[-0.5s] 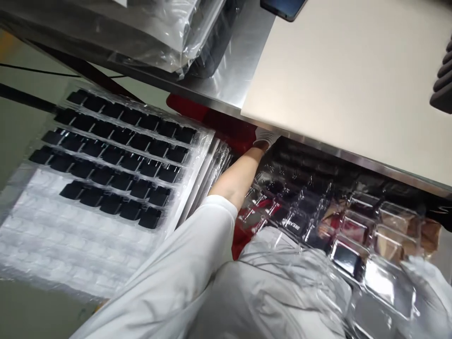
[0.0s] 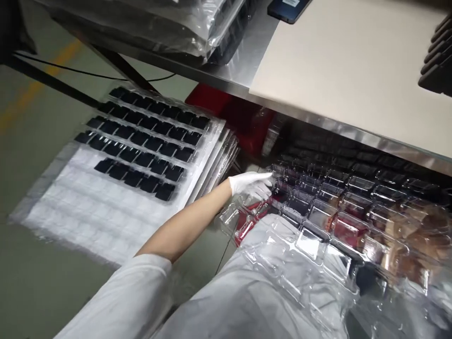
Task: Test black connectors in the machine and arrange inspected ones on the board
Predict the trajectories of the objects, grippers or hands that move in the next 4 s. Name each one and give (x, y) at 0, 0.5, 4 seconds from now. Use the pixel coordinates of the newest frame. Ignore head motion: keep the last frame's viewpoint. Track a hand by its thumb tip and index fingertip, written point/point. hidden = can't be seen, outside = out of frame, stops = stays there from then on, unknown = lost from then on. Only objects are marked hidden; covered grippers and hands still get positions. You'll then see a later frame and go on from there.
clear plastic tray: (335, 235) (309, 179) hidden
left hand: (274, 174)/(270, 181) (232, 157)/(237, 148) unknown

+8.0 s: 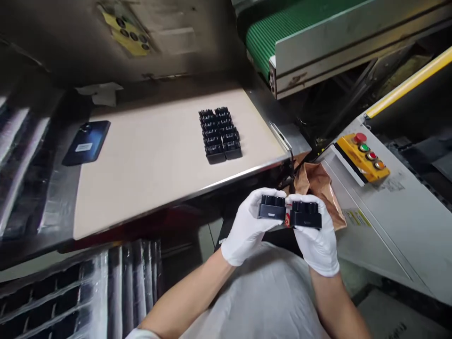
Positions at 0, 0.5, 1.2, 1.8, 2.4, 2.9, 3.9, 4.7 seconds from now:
black connector: (307, 216) (286, 248) (286, 218) (289, 229) (295, 239) (293, 240) (300, 238) (291, 231)
black connector: (272, 208) (257, 244) (272, 216) (270, 225) (266, 234) (266, 232) (281, 235) (272, 229)
left hand: (288, 221)/(277, 193) (270, 259)/(261, 227) (275, 221)/(282, 198) (275, 236)/(279, 204) (279, 246)/(269, 215) (278, 249)/(271, 216) (288, 238)/(293, 220) (277, 230)/(281, 215)
right hand: (293, 223)/(304, 200) (273, 255)/(281, 232) (284, 222)/(281, 194) (280, 233)/(288, 208) (279, 239)/(287, 219) (280, 240)/(287, 221) (301, 236)/(293, 219) (291, 228)/(280, 215)

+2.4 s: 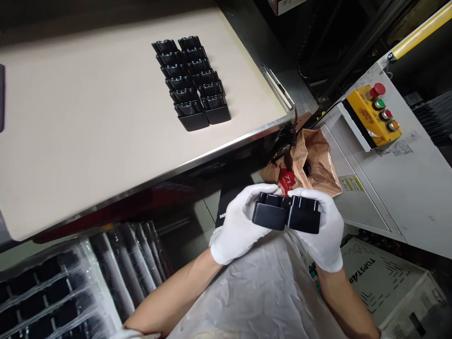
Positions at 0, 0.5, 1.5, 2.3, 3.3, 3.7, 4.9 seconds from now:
black connector: (304, 215) (303, 216) (311, 213) (300, 207) (298, 212) (266, 207) (285, 200)
black connector: (270, 212) (271, 211) (288, 212) (277, 205) (259, 250) (249, 244) (257, 208)
left hand: (288, 225)/(274, 190) (288, 229)/(276, 191) (296, 214)/(304, 196) (283, 206)/(289, 189) (256, 235)/(280, 228) (232, 248)/(269, 233) (256, 221)/(266, 199)
right hand: (285, 215)/(297, 194) (287, 216)/(297, 197) (310, 210)/(302, 194) (300, 203)/(287, 190) (300, 203)/(284, 184) (277, 206)/(246, 181) (276, 199)/(263, 186)

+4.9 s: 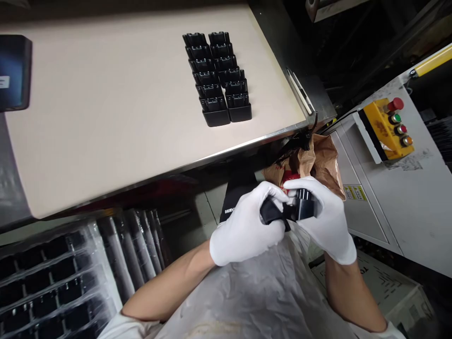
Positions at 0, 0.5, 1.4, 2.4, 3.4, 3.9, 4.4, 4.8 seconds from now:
black connector: (303, 205) (311, 201) (297, 210) (295, 217) (289, 209) (280, 47) (221, 39) (220, 39)
black connector: (273, 210) (274, 203) (255, 214) (240, 209) (246, 219) (108, 12) (197, 42) (196, 37)
left hand: (273, 222)/(284, 202) (296, 221)/(290, 202) (275, 239)/(260, 207) (265, 226)/(252, 202) (248, 214)/(259, 206) outside (187, 5)/outside outside
right hand: (293, 203)/(283, 190) (301, 210)/(293, 189) (295, 218)/(293, 200) (294, 226)/(299, 204) (297, 198)/(287, 200) (259, 47)/(267, 15) (218, 24)/(203, 22) (243, 13)/outside

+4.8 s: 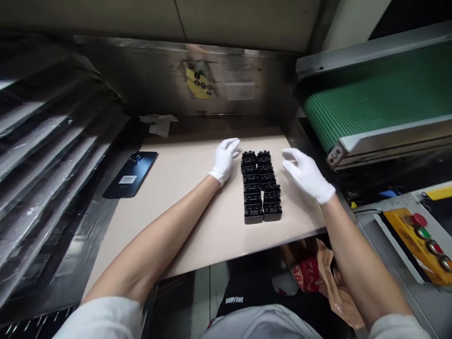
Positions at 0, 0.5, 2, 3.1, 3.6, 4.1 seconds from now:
black connector: hidden hidden outside outside outside (249, 256)
left hand: (238, 141)/(238, 140) outside outside outside unknown
right hand: (285, 165)/(280, 155) outside outside outside unknown

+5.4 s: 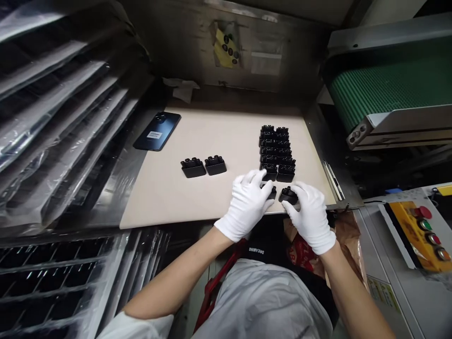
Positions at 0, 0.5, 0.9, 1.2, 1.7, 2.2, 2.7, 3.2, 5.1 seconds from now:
black connector: (268, 191) (304, 239) outside outside outside outside outside outside outside
black connector: (288, 196) (355, 248) outside hidden outside outside outside outside outside
left hand: (272, 196)/(274, 184) (315, 232)/(314, 228) unknown
right hand: (285, 199)/(287, 186) (363, 242)/(348, 233) outside unknown

